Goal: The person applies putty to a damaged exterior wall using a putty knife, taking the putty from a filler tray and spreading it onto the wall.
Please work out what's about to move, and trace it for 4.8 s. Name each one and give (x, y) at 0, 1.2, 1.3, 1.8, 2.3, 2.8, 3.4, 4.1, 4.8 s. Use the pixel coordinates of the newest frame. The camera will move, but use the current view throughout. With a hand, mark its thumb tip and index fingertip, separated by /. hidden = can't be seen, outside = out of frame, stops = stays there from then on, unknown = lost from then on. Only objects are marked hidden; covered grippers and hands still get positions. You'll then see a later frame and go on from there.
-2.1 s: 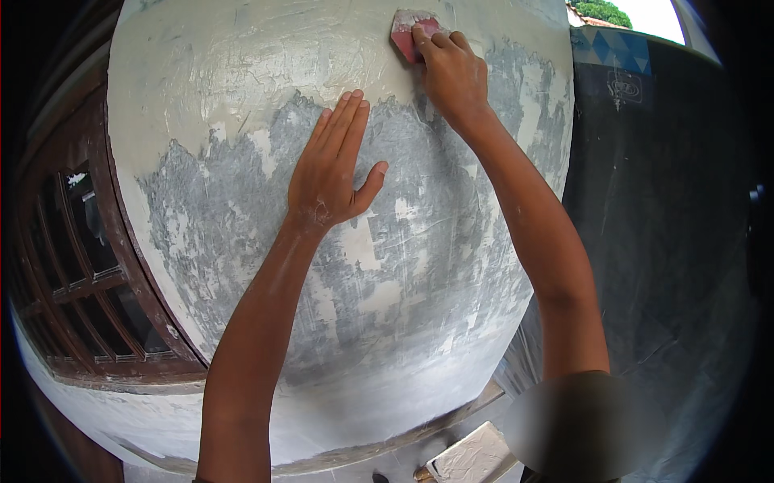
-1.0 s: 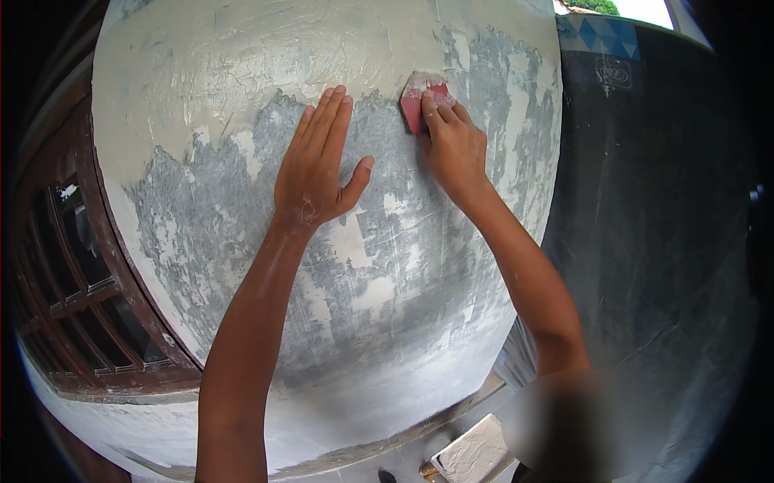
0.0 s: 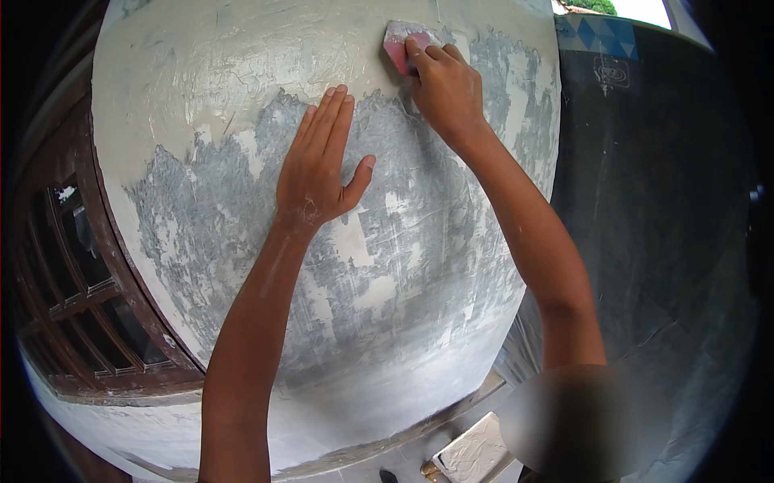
red plastic putty scraper: (406, 46) (404, 139) (399, 157) (405, 112) (433, 73) (427, 63) (415, 72) (382, 117) (393, 143)
right hand: (421, 73)/(414, 41) (415, 158)/(411, 118) (409, 181)/(403, 142) (412, 144)/(409, 110) (436, 108)/(434, 73) (429, 104)/(428, 70) (422, 107)/(418, 74) (397, 146)/(385, 111) (411, 167)/(403, 127)

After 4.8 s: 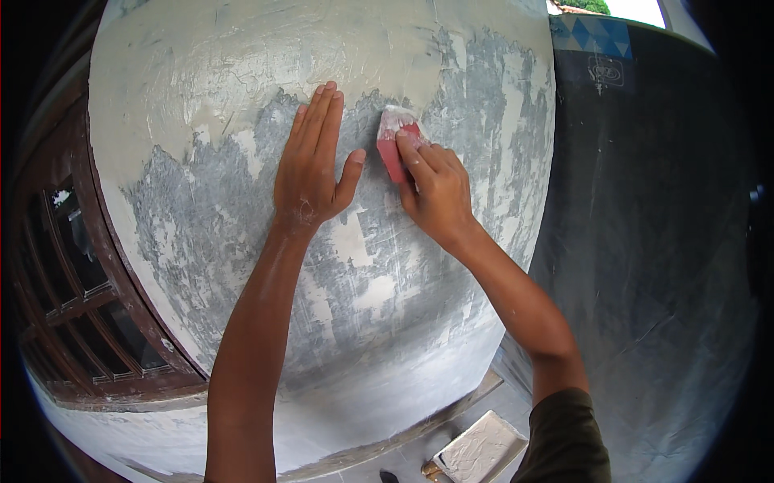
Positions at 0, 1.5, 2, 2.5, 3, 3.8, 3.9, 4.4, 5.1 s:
red plastic putty scraper: (397, 141) (391, 150) (396, 130) (414, 57) (428, 73) (397, 144) (387, 165) (389, 163) (416, 161)
right hand: (414, 166)/(407, 125) (407, 175)/(395, 140) (408, 161)/(396, 125) (421, 87)/(416, 54) (432, 114)/(430, 76) (410, 174)/(402, 138) (406, 188)/(394, 151) (405, 183)/(397, 145) (417, 194)/(414, 170)

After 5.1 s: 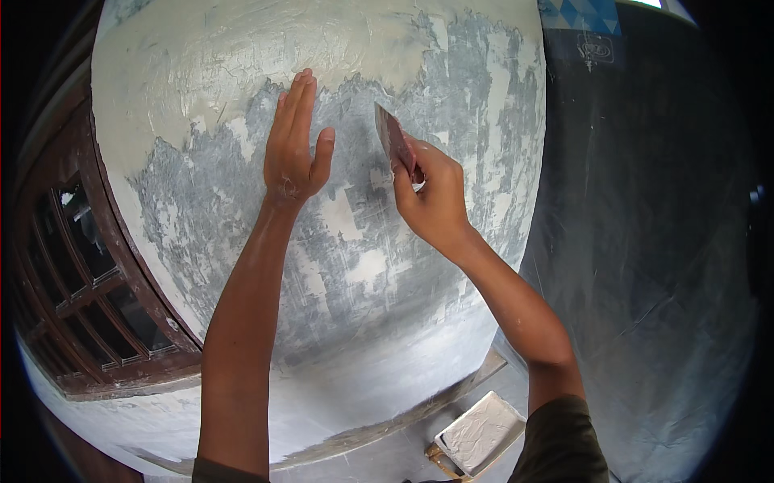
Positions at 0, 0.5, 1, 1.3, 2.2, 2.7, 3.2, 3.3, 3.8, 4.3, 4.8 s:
red plastic putty scraper: (393, 140) (481, 233) (497, 352) (484, 414) (435, 467) (445, 471) (456, 460) (453, 456) (446, 448) (446, 442) (449, 440)
left hand: (331, 127)/(315, 82) (367, 199)/(347, 155) (451, 357)/(437, 329) (447, 410)/(435, 391) (419, 454)/(413, 440) (424, 461)/(418, 447) (431, 462)/(423, 450) stops
right hand: (396, 170)/(392, 148) (482, 246)/(476, 239) (498, 359)/(493, 355) (484, 419)/(483, 422) (438, 474)/(437, 468) (449, 475)/(448, 468) (462, 461)/(459, 459) (458, 458)/(455, 456) (451, 450)/(451, 451) (450, 444)/(450, 445) (452, 444)/(454, 445)

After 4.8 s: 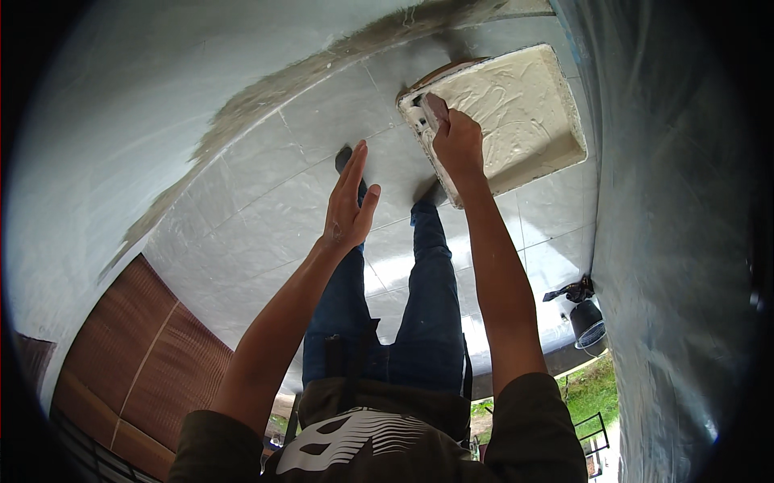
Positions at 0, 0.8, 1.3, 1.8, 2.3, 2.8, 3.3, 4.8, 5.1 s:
red plastic putty scraper: (435, 112) (476, 119) (455, 147) (438, 113) (436, 112) (483, 97) (604, 79) hidden hidden
left hand: (379, 184)/(365, 144) (397, 182)/(382, 142) unknown
right hand: (441, 122)/(443, 126) (474, 130)/(481, 129) (453, 153)/(464, 159) (436, 119)/(448, 122) (435, 114)/(444, 112) (476, 101)/(484, 95) (601, 101)/(606, 77) unknown

